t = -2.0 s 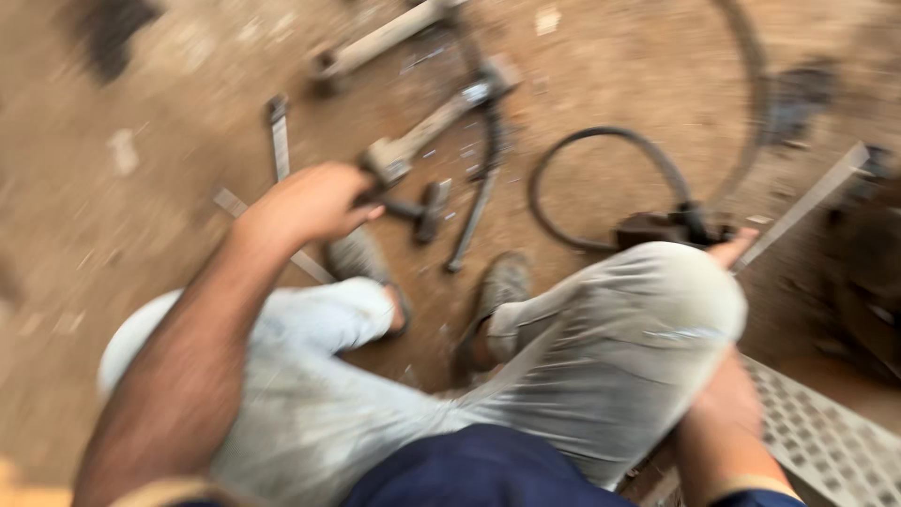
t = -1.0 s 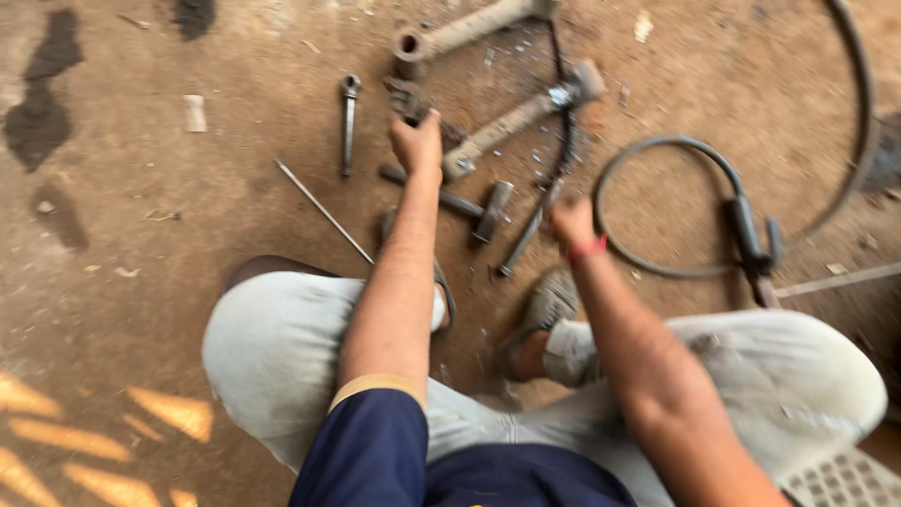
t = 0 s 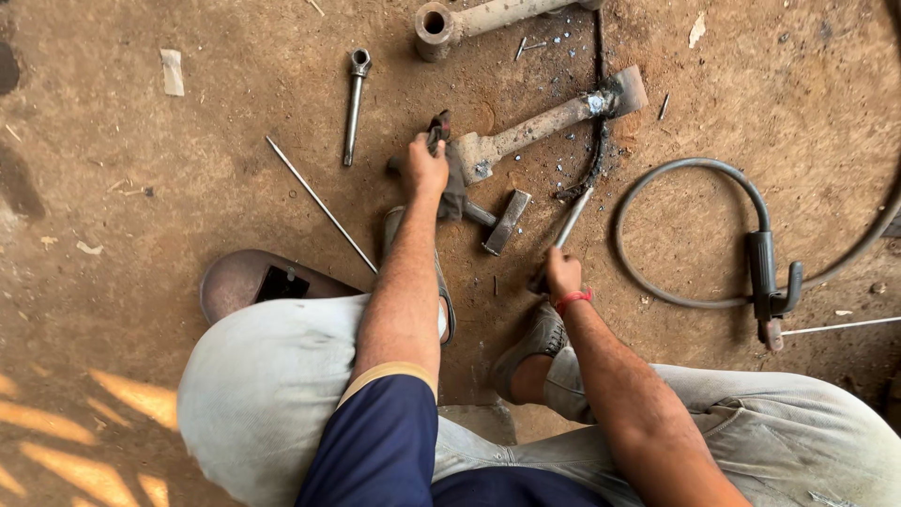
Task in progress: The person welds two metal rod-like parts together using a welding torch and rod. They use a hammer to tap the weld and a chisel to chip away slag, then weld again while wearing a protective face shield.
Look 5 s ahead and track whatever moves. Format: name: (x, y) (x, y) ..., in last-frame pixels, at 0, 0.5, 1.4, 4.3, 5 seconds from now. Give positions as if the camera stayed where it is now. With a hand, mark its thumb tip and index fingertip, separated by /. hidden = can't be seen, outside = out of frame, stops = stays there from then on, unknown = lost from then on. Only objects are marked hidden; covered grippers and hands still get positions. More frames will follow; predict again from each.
dark cloth rag: (445, 152) (441, 132) (423, 155) hidden hidden
steel chisel: (566, 231) (597, 183) (490, 211) hidden hidden
hammer: (481, 215) (481, 215) (481, 215) (584, 158) (524, 233)
left hand: (448, 126)/(439, 126) (458, 121)/(441, 124) (395, 123)/(388, 133) unknown
right hand: (549, 232)/(543, 247) (583, 178)/(579, 183) (499, 218)/(503, 228) (552, 166)/(556, 160) (491, 234)/(500, 238)

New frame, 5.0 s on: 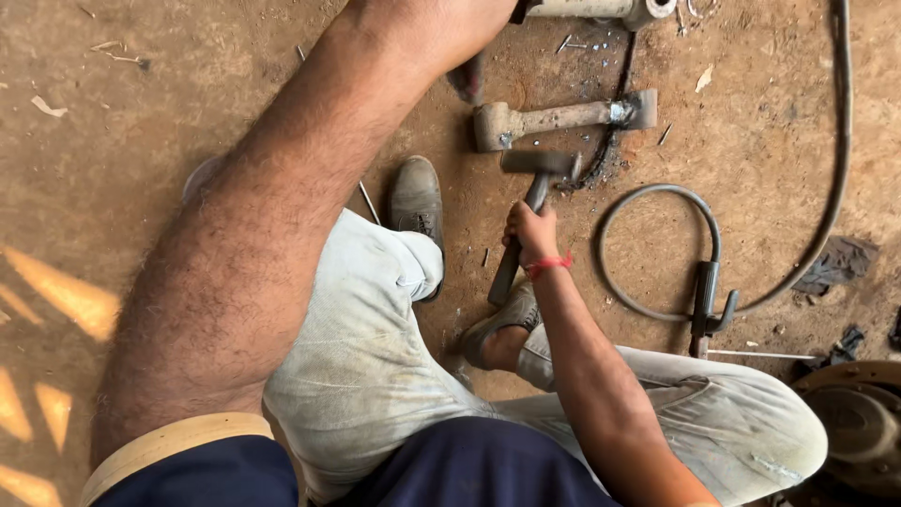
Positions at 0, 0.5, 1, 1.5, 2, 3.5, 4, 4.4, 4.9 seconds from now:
dark cloth rag: hidden (544, 62) (522, 145) (501, 53) (500, 79) (493, 108) (498, 112) (495, 148) (506, 168)
steel chisel: hidden (503, 35) (560, 161) (627, 161) (621, 148) (638, 190) (626, 185) (611, 185) (621, 218)
hammer: (532, 201) (469, 270) stops
metal link arm with weld bead: (563, 118) (563, 118) (563, 118) (563, 118) (558, 122) (560, 138) (563, 142) (573, 156) (577, 163)
right hand: (508, 191)/(515, 197) (508, 174)/(500, 187) (539, 191)/(540, 173) (622, 160)/(630, 154) (617, 157)/(632, 142) (638, 180)/(660, 177) (625, 174)/(646, 168) (613, 177)/(621, 171) (625, 210)/(635, 209)

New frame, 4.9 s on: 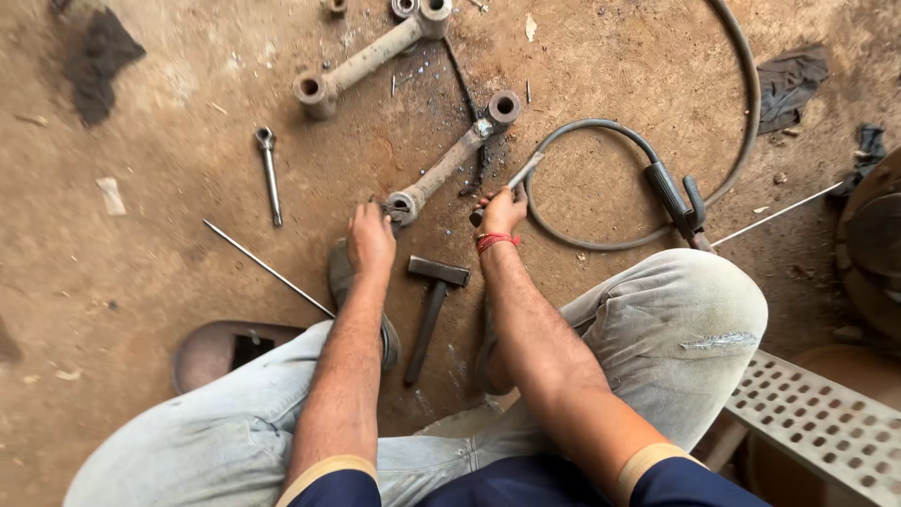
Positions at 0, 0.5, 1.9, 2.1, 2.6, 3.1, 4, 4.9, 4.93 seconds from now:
dark cloth rag: (377, 208) (385, 225) (371, 197) (375, 194) (381, 198) (382, 199) (385, 203) (393, 213) (393, 212)
steel chisel: (515, 180) (489, 171) (465, 108) (502, 101) (487, 134) (528, 173) (500, 153) (501, 203) (500, 204)
left hand: (393, 204)/(381, 194) (387, 208)/(369, 198) (374, 175)/(371, 179) (374, 178)/(359, 176) (378, 186)/(366, 185) (380, 187)/(369, 187) (382, 187)/(370, 187) (393, 191)/(376, 202) (394, 192)/(378, 205)
right hand: (510, 173)/(526, 165) (487, 167)/(502, 153) (473, 153)/(476, 154) (493, 117)/(496, 87) (497, 162)/(494, 129) (514, 173)/(525, 161) (495, 149)/(495, 160) (483, 204)/(485, 212) (481, 206)/(484, 216)

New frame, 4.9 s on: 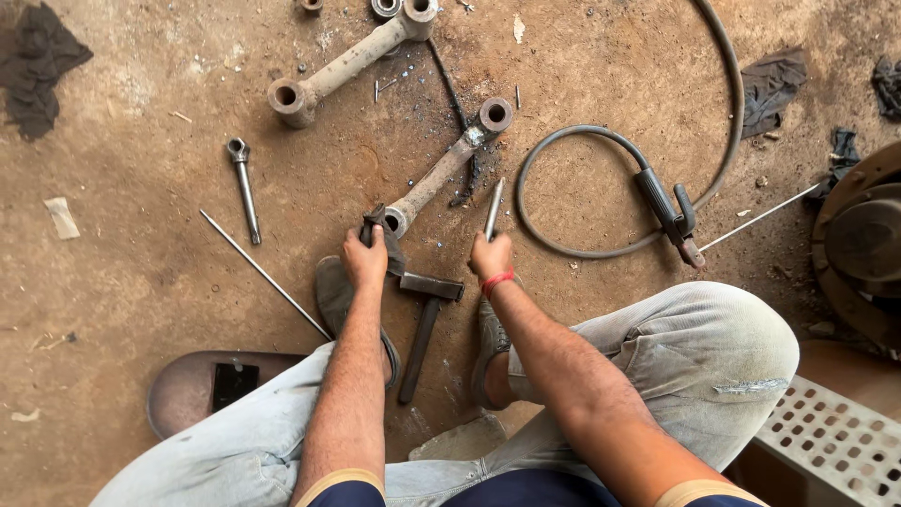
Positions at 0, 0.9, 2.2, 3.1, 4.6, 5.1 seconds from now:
dark cloth rag: (381, 230) (384, 227) (474, 127) (633, 200) (836, 132) (575, 186)
steel chisel: (493, 215) (463, 243) (476, 264) stops
metal link arm with weld bead: (442, 169) (445, 170) (431, 190) stops
welding electrode holder with rod: (666, 211) (666, 211) (666, 211) (673, 211) outside (578, 118)
left hand: (382, 209)/(364, 222) (398, 219)/(376, 238) (462, 181)/(454, 142) (236, 272)/(220, 272) (604, 221)/(602, 172) (542, 197)/(551, 192)
right hand: (474, 219)/(476, 229) (435, 259)/(452, 269) (499, 122)/(505, 125) (642, 205)/(643, 204) (882, 74)/(887, 75) (546, 183)/(569, 124)

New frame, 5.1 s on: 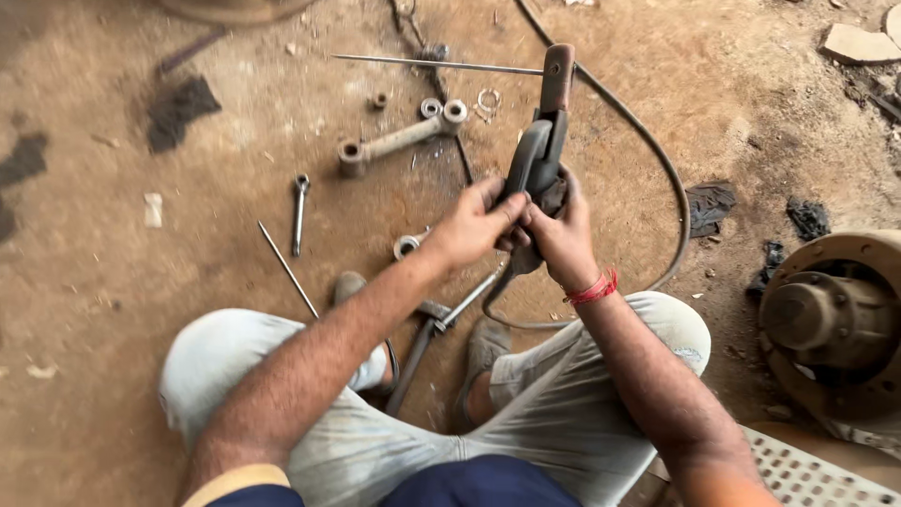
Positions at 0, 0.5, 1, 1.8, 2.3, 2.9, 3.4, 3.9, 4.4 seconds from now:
dark cloth rag: (546, 204) (590, 237) (630, 243) (606, 269) (595, 231) (637, 221) (645, 237) (563, 275) (677, 210)
welding electrode holder with rod: (543, 141) (604, 142) (635, 158) (568, 193) (563, 204) (607, 161) (622, 183) (517, 258) (638, 178)
brown handheld welding shield: (186, 385) (186, 385) (185, 386) (185, 389) (115, 330) (246, 178) (300, 204) (299, 247) (299, 238)
left hand: (523, 195)/(529, 200) (599, 199)/(596, 207) (243, 276)/(232, 281) (210, 354)/(208, 360) (91, 328)/(100, 327) (256, 203)/(260, 205) (329, 252)/(327, 241) (345, 301)/(351, 277) (349, 288)/(348, 263)
right hand: (527, 198)/(544, 165) (596, 171)/(585, 161) (607, 193)/(620, 185) (576, 226)/(596, 212) (586, 227)/(597, 209) (617, 231)/(643, 162) (609, 235)/(630, 209) (563, 267)/(566, 252) (666, 204)/(679, 183)

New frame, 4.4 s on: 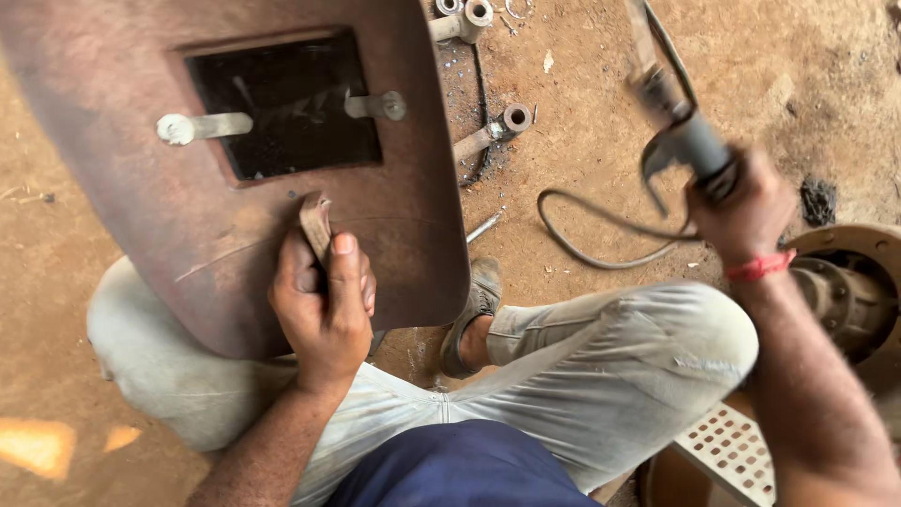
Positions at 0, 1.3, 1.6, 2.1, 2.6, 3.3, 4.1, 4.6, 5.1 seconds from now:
brown handheld welding shield: (275, 148) (525, 205) (550, 234) (550, 226) stops
left hand: (347, 241)/(346, 208) (468, 307)/(469, 287) (493, 330)/(483, 321) (494, 327)/(486, 310) (495, 328)/(485, 314) stops

